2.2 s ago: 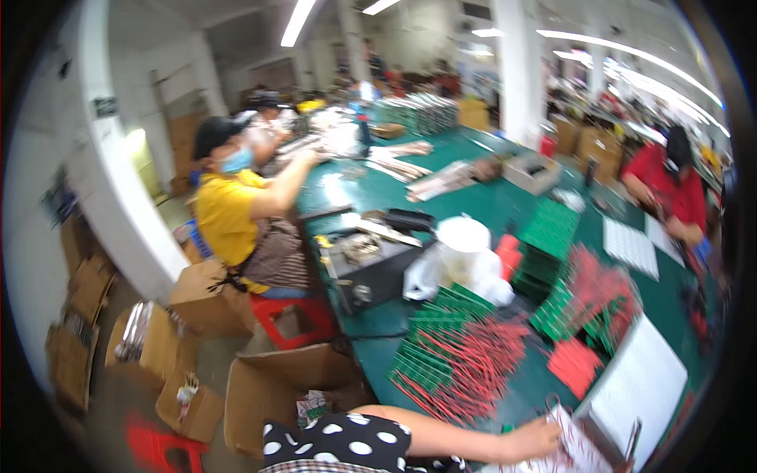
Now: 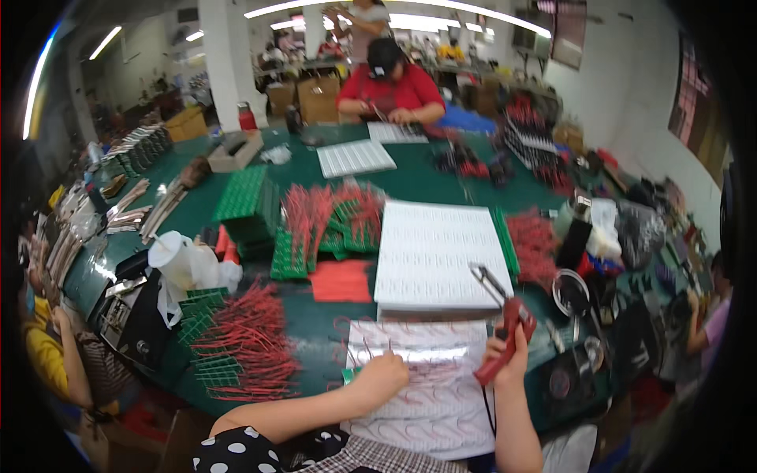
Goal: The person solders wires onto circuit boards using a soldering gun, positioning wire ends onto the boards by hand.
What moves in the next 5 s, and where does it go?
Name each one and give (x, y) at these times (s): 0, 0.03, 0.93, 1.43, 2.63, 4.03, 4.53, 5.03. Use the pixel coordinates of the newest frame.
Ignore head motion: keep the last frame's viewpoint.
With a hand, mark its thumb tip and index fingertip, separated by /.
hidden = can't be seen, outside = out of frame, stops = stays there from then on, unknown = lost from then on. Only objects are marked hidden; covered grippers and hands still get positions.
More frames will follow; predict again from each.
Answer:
red soldering gun: (513, 324) (517, 325) (514, 314) (514, 312) (518, 320) (537, 336) (526, 339) (499, 358)
thin red wire: hidden hidden hidden hidden hidden (423, 330) (437, 349) (418, 337)
left hand: (394, 377)/(393, 375) (394, 379)/(393, 377) (394, 368)/(394, 367) (385, 368)/(386, 364) (390, 367)/(391, 363) (417, 340)/(416, 342) (426, 349)/(427, 346) (410, 339)/(406, 341)
right hand: (524, 325)/(510, 318) (523, 327)/(509, 320) (521, 319)/(503, 316) (522, 316)/(507, 312) (524, 323)/(511, 316) (531, 350)/(529, 328) (517, 353)/(515, 335) (485, 374)/(487, 360)

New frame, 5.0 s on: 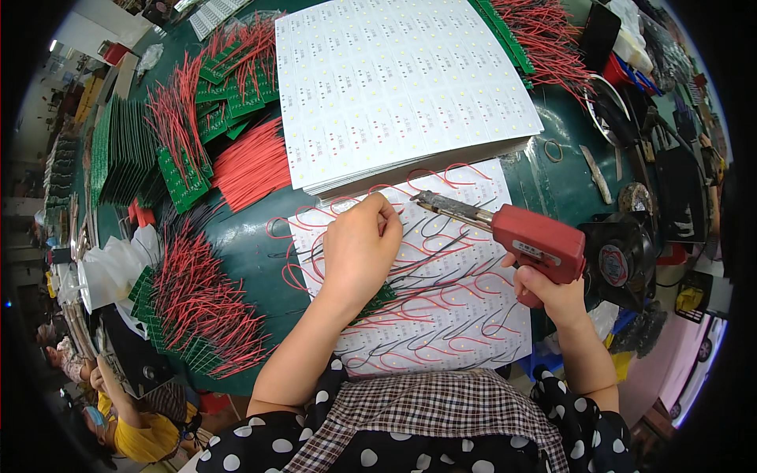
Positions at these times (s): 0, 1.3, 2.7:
red soldering gun: (535, 241) (519, 249) (530, 248)
right hand: (518, 273)/(517, 242) (502, 285)/(506, 257) (514, 283)/(516, 254)

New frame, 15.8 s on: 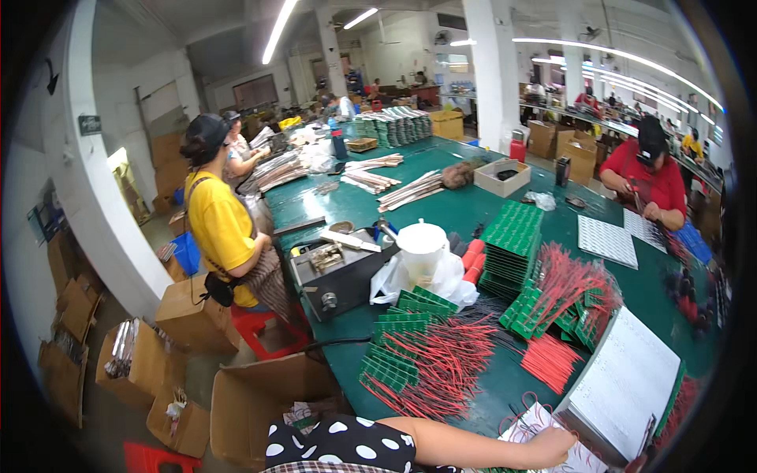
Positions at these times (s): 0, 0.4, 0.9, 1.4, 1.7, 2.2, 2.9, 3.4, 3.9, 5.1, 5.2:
left hand: (565, 451)/(563, 446) (555, 455)/(549, 451) (556, 439)/(550, 436) (551, 437)/(545, 433) (552, 444)/(550, 439) (540, 450)/(537, 446) (532, 374)/(534, 370) (536, 375)/(535, 373) (525, 346)/(525, 344) (521, 463)/(523, 461) (523, 464)/(522, 463)

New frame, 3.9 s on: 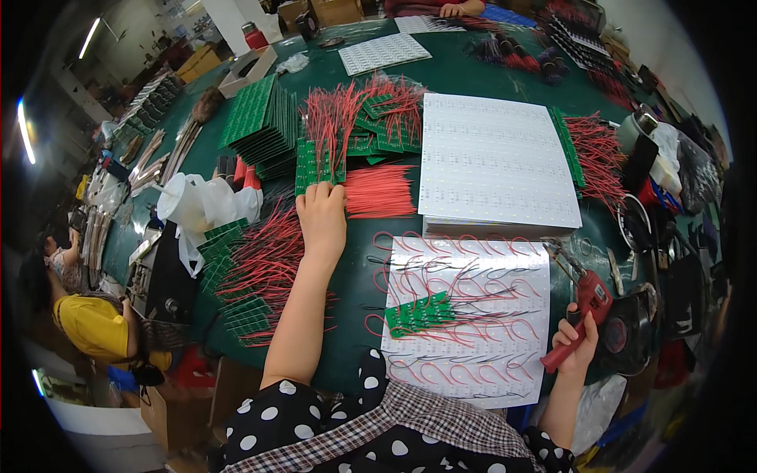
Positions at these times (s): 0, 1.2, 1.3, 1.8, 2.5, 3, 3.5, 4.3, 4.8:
red soldering gun: (591, 298) (588, 300) (589, 300) (587, 299) (587, 299) (589, 299) (588, 299) (571, 315) (567, 318)
thin red wire: hidden hidden hidden (487, 295) (502, 294) (486, 263) (494, 257) (498, 268) (498, 270)
left hand: (345, 199)/(343, 197) (446, 301)/(445, 299) (449, 301)/(446, 300) (472, 301)/(473, 297) (491, 302)/(493, 295) (484, 269)/(483, 267) (489, 263)/(490, 258) (482, 283)/(496, 271) (481, 284)/(494, 272)
right hand: (590, 313)/(578, 297) (588, 314)/(574, 298) (587, 314)/(574, 298) (584, 314)/(572, 298) (584, 314)/(570, 299) (587, 315)/(574, 301) (586, 315)/(573, 303) (555, 334)/(558, 316) (549, 338)/(553, 322)

